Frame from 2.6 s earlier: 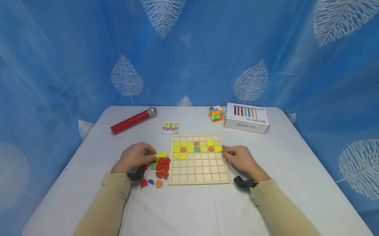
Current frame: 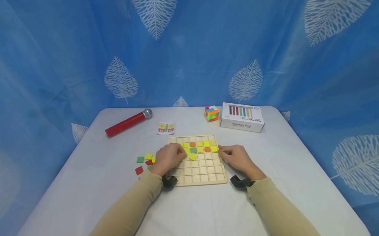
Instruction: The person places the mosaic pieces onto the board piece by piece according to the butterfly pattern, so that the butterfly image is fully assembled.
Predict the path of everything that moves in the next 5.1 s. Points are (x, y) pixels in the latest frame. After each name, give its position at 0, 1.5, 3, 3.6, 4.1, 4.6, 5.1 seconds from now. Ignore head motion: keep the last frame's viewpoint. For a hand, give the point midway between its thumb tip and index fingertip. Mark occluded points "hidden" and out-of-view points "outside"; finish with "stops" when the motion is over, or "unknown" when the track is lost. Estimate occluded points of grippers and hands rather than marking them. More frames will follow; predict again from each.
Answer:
green square tile: (140, 159) (140, 159) (141, 159) (141, 158) (173, 154) (195, 155) (195, 157)
left hand: (186, 156) (187, 158) (138, 159) (140, 158) (174, 152) (193, 154) (194, 156)

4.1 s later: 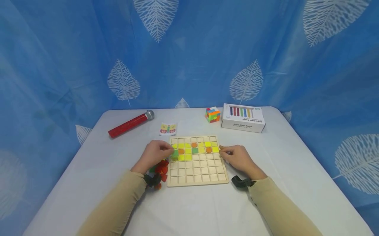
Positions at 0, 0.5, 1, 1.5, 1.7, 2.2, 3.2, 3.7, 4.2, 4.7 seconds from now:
green square tile: (175, 154) (196, 155) stops
yellow square tile: (150, 157) (150, 157) (150, 157) (150, 157) (150, 157) (150, 157) (175, 156) (202, 155) stops
left hand: (175, 152) (194, 154) (195, 156) (153, 147) (145, 152) (150, 159) (174, 153) (200, 153) (201, 154) (196, 156)

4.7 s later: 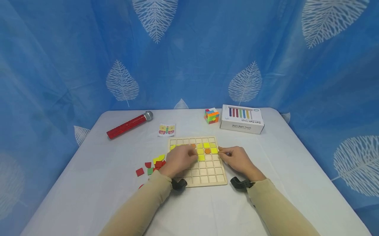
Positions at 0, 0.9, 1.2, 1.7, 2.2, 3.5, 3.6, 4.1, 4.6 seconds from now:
yellow square tile: (156, 160) (156, 159) (156, 159) (154, 153) (203, 153) (208, 157) stops
left hand: (195, 157) (155, 162) (155, 163) (154, 153) (199, 152) (164, 156) (163, 158) (163, 158) (163, 154)

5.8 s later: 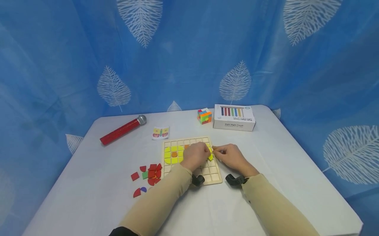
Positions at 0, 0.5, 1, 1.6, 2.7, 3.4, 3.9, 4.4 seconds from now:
red quarter-circle tile: (143, 168) (143, 168) (143, 168) (143, 168) (144, 163) (145, 162) (165, 166) (167, 167)
left hand: (208, 156) (212, 159) (202, 153) (139, 161) (145, 166) (147, 166) (165, 170) (169, 170)

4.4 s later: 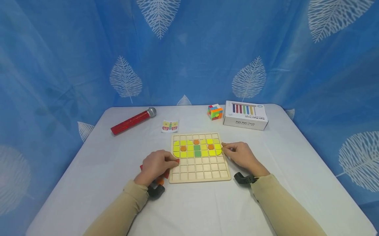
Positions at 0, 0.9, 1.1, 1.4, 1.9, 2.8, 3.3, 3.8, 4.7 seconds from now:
red square tile: hidden (160, 160) (160, 158) (177, 158) (183, 161) stops
red square tile: (160, 166) (160, 166) (160, 166) (160, 166) (160, 166) (160, 166) (160, 163) (160, 162) (188, 159)
left hand: (178, 165) (162, 160) (161, 158) (176, 157) (186, 161) (161, 156) (160, 166) (160, 162) (190, 159)

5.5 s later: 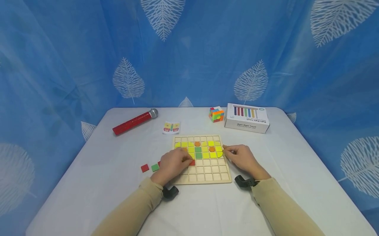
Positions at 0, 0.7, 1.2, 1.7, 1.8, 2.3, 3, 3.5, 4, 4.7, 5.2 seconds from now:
green square tile: (155, 167) (155, 167) (155, 163) (182, 159) (188, 160) (200, 161) stops
red square tile: (166, 166) (166, 166) (166, 166) hidden hidden hidden hidden (164, 163) (164, 164) (175, 158) (204, 162)
left hand: (192, 163) (154, 170) (154, 164) (182, 159) (188, 160) (200, 161) (174, 151) (161, 166) (163, 166) (175, 158) (203, 160)

